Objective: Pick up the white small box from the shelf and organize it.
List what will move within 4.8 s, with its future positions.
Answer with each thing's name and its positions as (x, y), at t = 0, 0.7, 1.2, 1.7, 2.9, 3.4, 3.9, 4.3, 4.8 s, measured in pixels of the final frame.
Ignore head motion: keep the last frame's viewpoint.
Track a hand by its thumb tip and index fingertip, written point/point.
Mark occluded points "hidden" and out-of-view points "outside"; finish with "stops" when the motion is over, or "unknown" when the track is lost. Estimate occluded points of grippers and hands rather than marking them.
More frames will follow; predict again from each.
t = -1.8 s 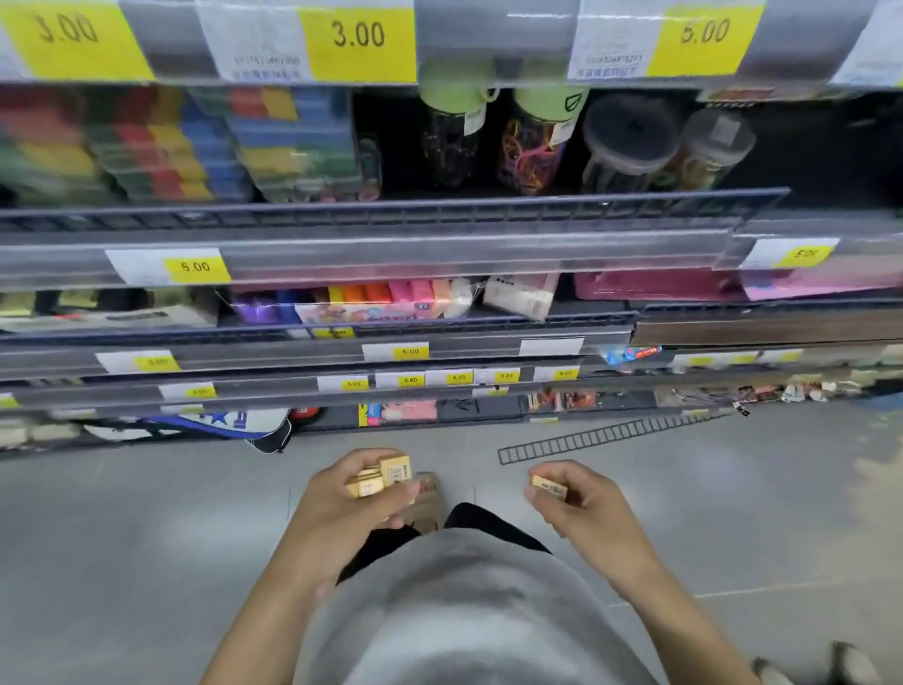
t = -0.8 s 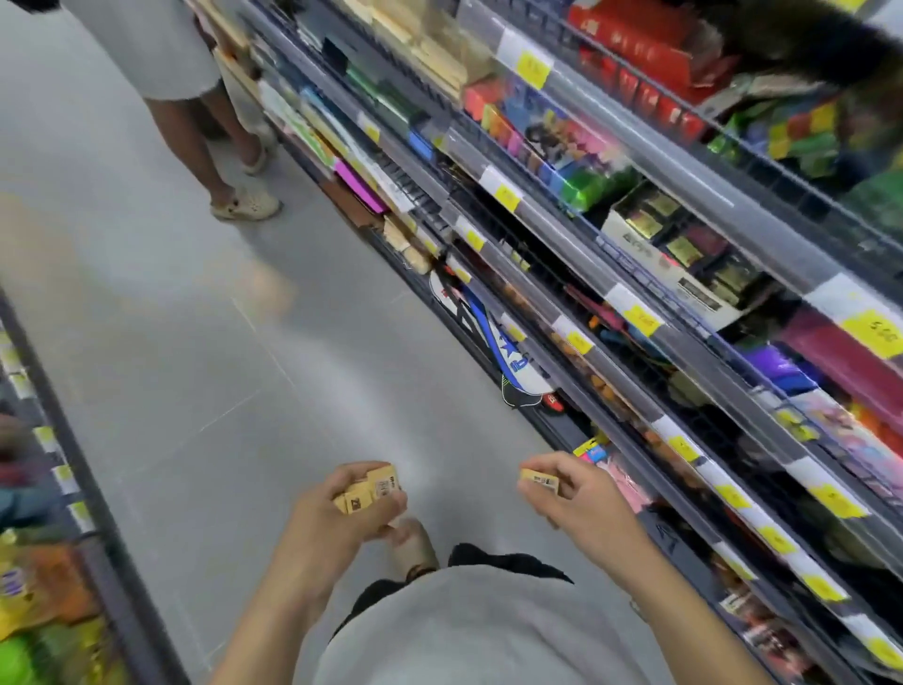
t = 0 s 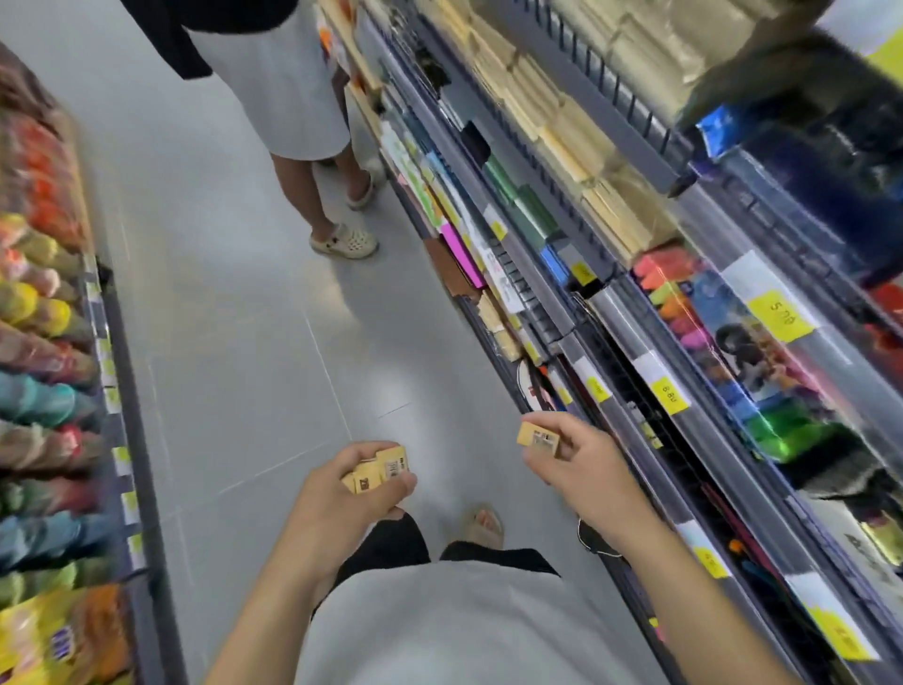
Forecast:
bunch of yellow erasers: (377, 469) (598, 83) outside outside outside hidden hidden hidden hidden
yellow 2B eraser: (538, 438) (718, 172) outside outside hidden hidden hidden hidden hidden
left hand: (411, 481)/(403, 453) (626, 120)/(650, 75) outside unknown
right hand: (523, 453)/(520, 423) (747, 154)/(701, 161) outside unknown

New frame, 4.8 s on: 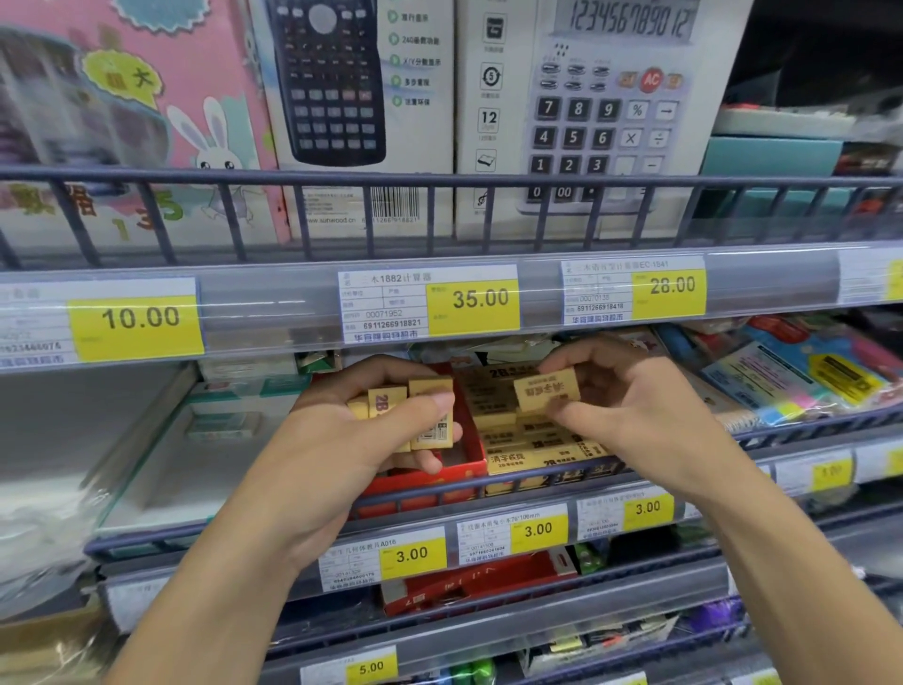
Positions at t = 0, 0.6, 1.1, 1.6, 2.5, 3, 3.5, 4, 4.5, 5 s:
bunch of yellow erasers: (409, 410) (410, 408) (413, 409) (418, 411) (408, 407) (428, 413) (400, 399) (401, 404) (419, 416) (434, 405)
yellow 2B eraser: (546, 390) (513, 421) (504, 433) hidden hidden hidden hidden hidden hidden hidden
yellow 2B eraser: hidden hidden hidden (453, 418) (489, 401) (493, 407) (542, 431) (512, 457) stops
left hand: (448, 401)/(444, 386) (449, 405)/(447, 387) (453, 404)/(447, 384) (473, 400)/(463, 387) (475, 407)/(477, 399) (497, 400)/(491, 409) (466, 398)/(458, 388) (468, 398)/(458, 394) (468, 397)/(470, 396) (497, 380)/(479, 426)
right hand: (544, 407)/(539, 373) (511, 430)/(483, 392) (501, 440)/(488, 416) (470, 445)/(446, 391) (523, 401)/(505, 388) (511, 402)/(500, 380) (543, 420)/(534, 411) (499, 442)/(510, 429) (502, 449)/(505, 432) (459, 447)/(461, 412)

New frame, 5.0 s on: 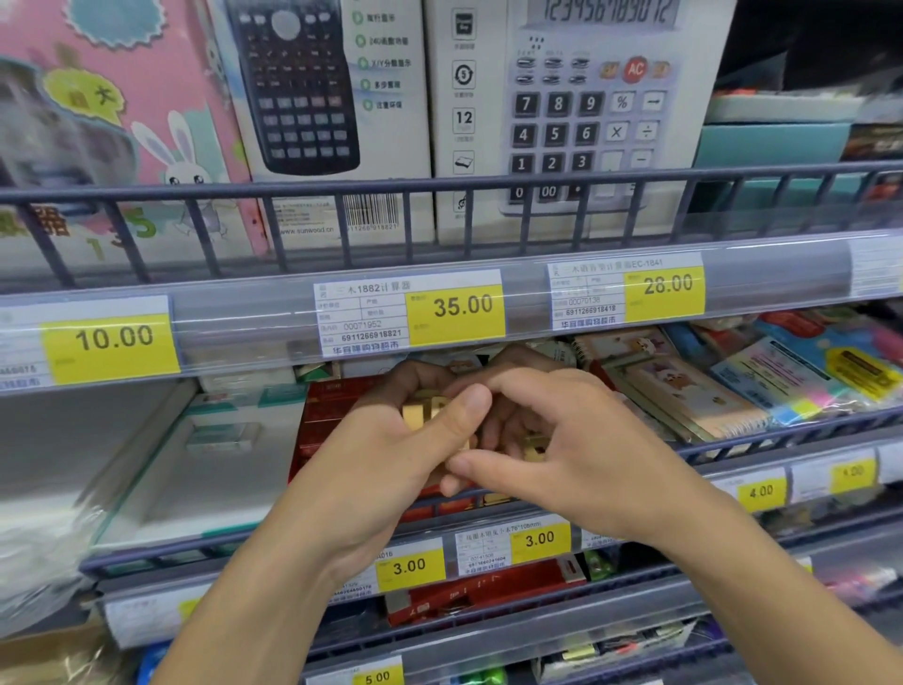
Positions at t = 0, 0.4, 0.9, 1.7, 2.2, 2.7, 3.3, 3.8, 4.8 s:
bunch of yellow erasers: (423, 415) (417, 423) (410, 401) (423, 398) (443, 413) (442, 420) (414, 407) (430, 411) (450, 409)
yellow 2B eraser: hidden (477, 408) (575, 393) (544, 423) hidden hidden hidden hidden hidden
yellow 2B eraser: hidden hidden hidden hidden (494, 410) (505, 402) (577, 405) (554, 438) hidden
left hand: (487, 388)/(472, 435) (472, 404)/(476, 417) (449, 405)/(456, 381) (450, 414)/(469, 385) (511, 408)/(498, 426) (504, 407)/(499, 420) (447, 410)/(450, 398) (470, 408)/(466, 400) (502, 379)/(506, 419)
right hand: (450, 458)/(452, 422) (476, 442)/(472, 387) (580, 390)/(564, 379) (542, 426)/(520, 414) (508, 423)/(488, 390) (518, 398)/(510, 378) (585, 417)/(564, 394) (557, 446)/(544, 434) (516, 440)/(502, 405)

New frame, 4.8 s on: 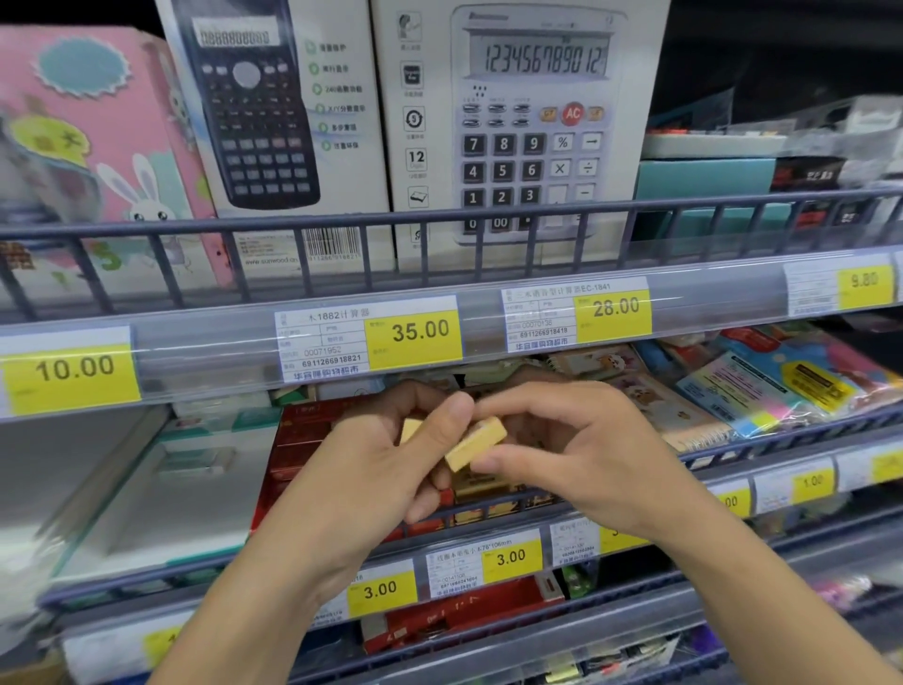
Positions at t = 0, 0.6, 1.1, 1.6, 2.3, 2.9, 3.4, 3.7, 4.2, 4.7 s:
bunch of yellow erasers: (412, 431) (417, 447) (422, 437) (407, 420) (398, 415) (406, 424) hidden hidden hidden hidden
yellow 2B eraser: (476, 442) (488, 424) (492, 422) (544, 455) (529, 476) hidden hidden hidden hidden (532, 475)
yellow 2B eraser: hidden hidden hidden hidden hidden hidden (446, 442) (476, 439) (503, 427) (550, 429)
left hand: (461, 400)/(468, 439) (488, 445)/(474, 442) (472, 403)/(476, 410) (437, 423)/(443, 408) (428, 423)/(436, 397) (411, 428)/(429, 405) (486, 457)/(437, 463) (459, 428)/(457, 422) (465, 412)/(479, 404) (527, 501)/(521, 453)
right hand: (477, 459)/(464, 426) (505, 417)/(491, 403) (488, 448)/(482, 405) (545, 455)/(530, 443) (520, 467)/(507, 464) (464, 481)/(457, 463) (467, 446)/(433, 412) (488, 421)/(470, 426) (525, 436)/(507, 408) (540, 438)/(539, 425)

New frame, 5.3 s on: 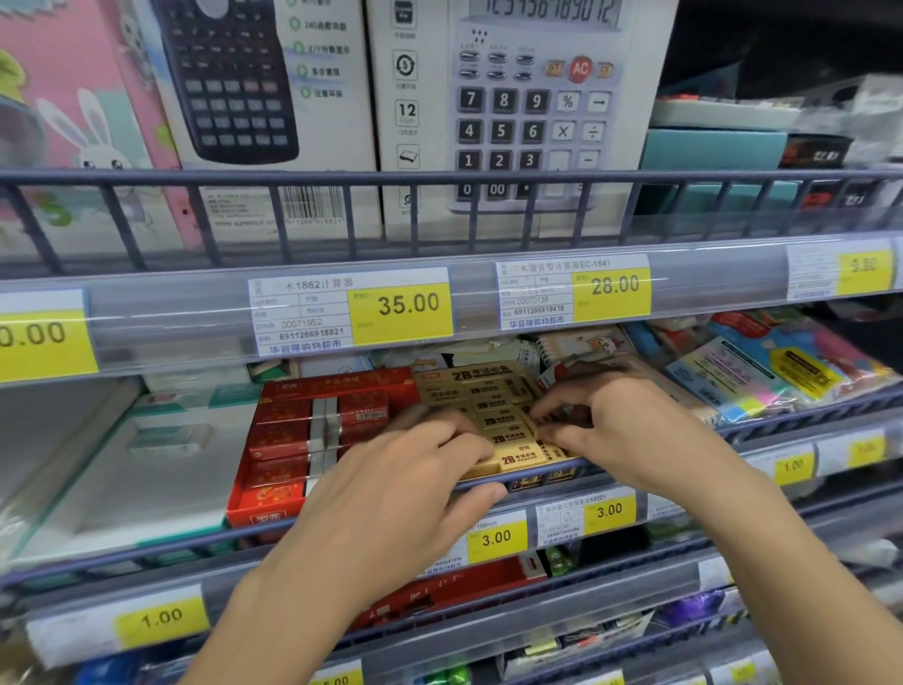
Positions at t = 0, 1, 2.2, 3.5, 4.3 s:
left hand: (512, 478)/(503, 441) (501, 477)/(499, 443) outside outside outside
right hand: (538, 427)/(526, 414) (528, 426)/(516, 403) outside outside outside

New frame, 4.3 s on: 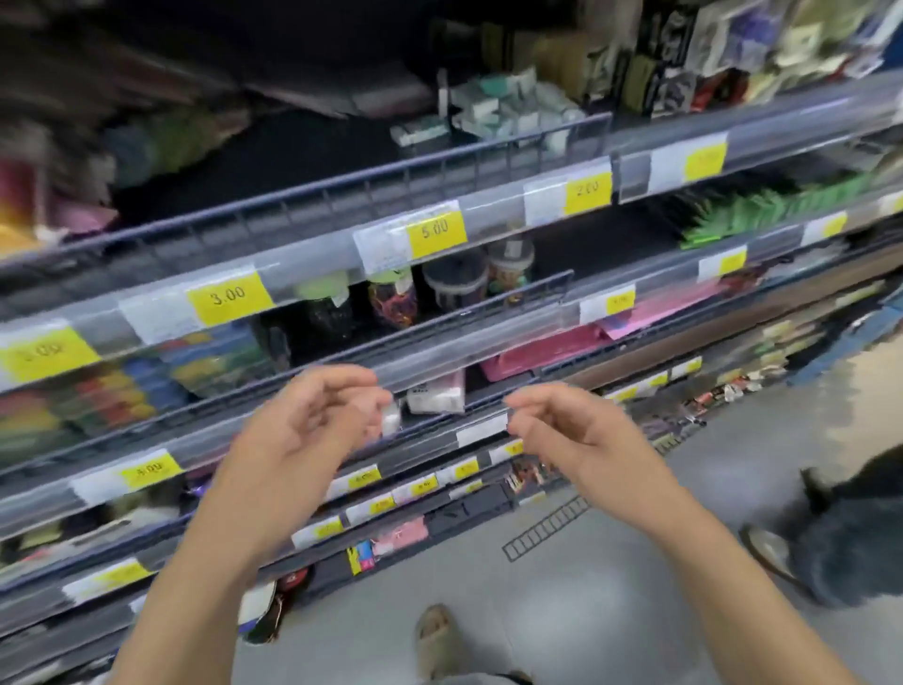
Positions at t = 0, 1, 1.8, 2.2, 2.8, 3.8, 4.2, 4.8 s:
bunch of small white and teal boxes: hidden hidden (383, 77) (365, 74) (382, 95) (348, 80) (358, 75) (360, 59)
small white and teal box: (419, 131) (380, 98) hidden hidden hidden hidden hidden hidden
small white and teal box: hidden hidden hidden hidden hidden hidden (499, 106) (388, 94)
left hand: (365, 399)/(378, 375) (360, 148)/(321, 141) (388, 37)/(401, 79) (371, 75)/(394, 68) (408, 91)/(411, 72) (374, 88)/(379, 60) (401, 57)/(389, 52) (407, 6)/(393, 21)
right hand: (517, 423)/(507, 411) (385, 116)/(368, 99) (472, 120)/(465, 92) (444, 118)/(449, 99) (418, 76)/(401, 44) (462, 97)/(446, 45) (499, 120)/(468, 107) (394, 78)/(376, 11)

